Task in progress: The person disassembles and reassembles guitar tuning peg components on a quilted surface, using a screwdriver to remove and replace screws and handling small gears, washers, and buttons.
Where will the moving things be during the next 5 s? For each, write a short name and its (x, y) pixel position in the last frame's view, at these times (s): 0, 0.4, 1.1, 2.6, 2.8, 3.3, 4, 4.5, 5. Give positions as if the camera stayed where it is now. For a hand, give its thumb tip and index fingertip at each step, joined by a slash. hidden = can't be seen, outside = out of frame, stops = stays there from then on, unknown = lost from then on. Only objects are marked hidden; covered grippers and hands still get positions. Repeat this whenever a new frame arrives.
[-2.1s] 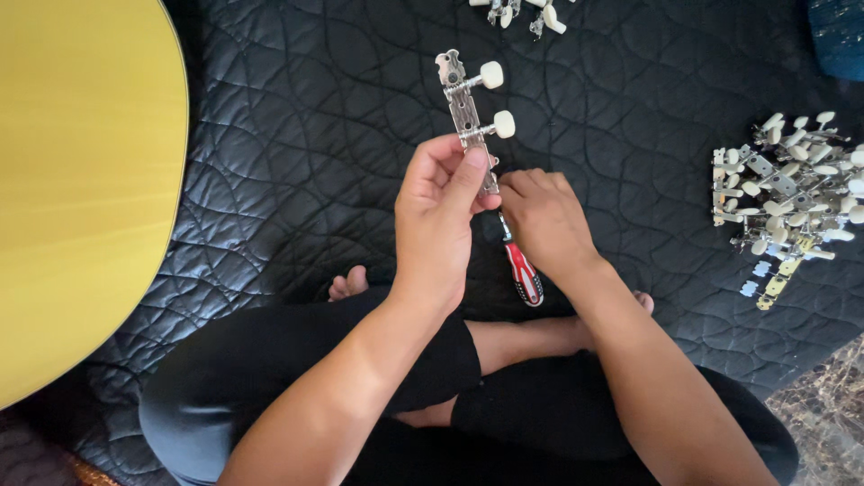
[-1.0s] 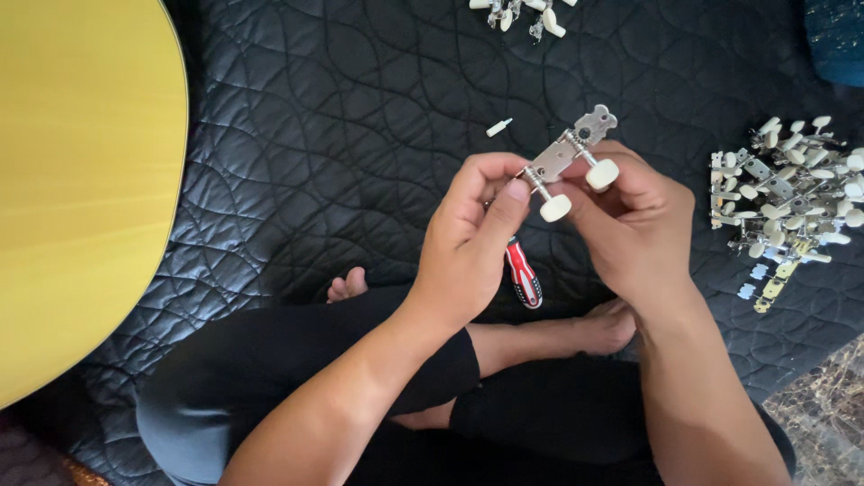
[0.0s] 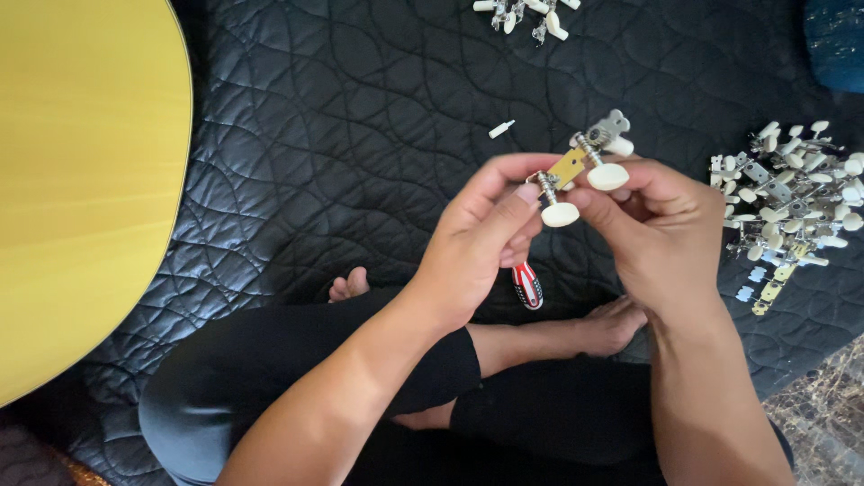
metal tuner plate with white buttons: (568, 166) (574, 177) (573, 178) (482, 167) (482, 170) (481, 171) (474, 185) (476, 171) (476, 172)
white plastic string post: (620, 146) (615, 133) (598, 136) (493, 138) (493, 139) (485, 151) (479, 152) (480, 153) hidden
left hand: (535, 193)/(562, 166) (546, 204)/(572, 173) (541, 206)/(569, 174) (467, 189)/(478, 170) (469, 191)/(481, 170) (469, 191)/(482, 169) (467, 197)/(479, 173) stops
right hand: (569, 196)/(584, 178) (575, 185)/(602, 172) (573, 174)/(580, 179) (525, 180)/(530, 164) (502, 188)/(500, 177) (486, 189)/(474, 189) (482, 188)/(483, 181) (477, 185)/(473, 143) (468, 188)/(470, 165)

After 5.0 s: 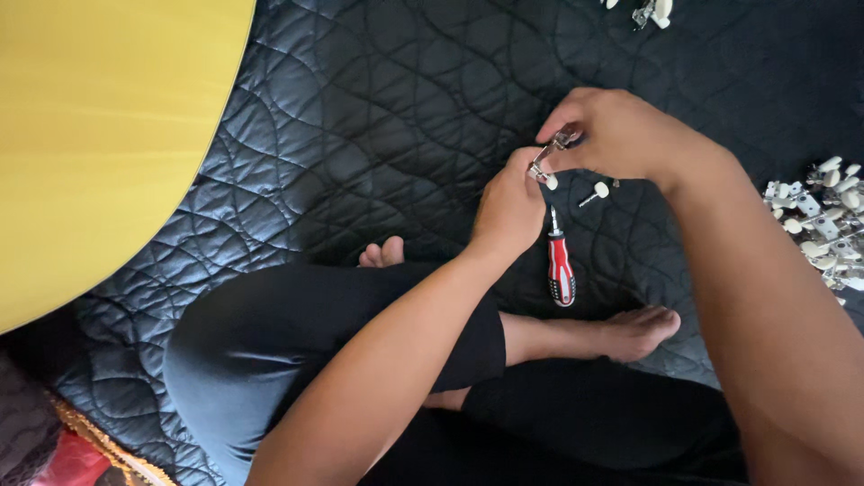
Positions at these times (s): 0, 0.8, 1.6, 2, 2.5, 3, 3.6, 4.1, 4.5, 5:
right hand: (541, 168)/(543, 144) (540, 172)/(541, 149) (544, 168)/(540, 142) (547, 164)/(541, 136) (550, 157)/(543, 153) (552, 162)/(548, 155) (545, 163)/(547, 158) (551, 167)/(547, 163) (551, 166)/(547, 164) (549, 165)/(538, 158)

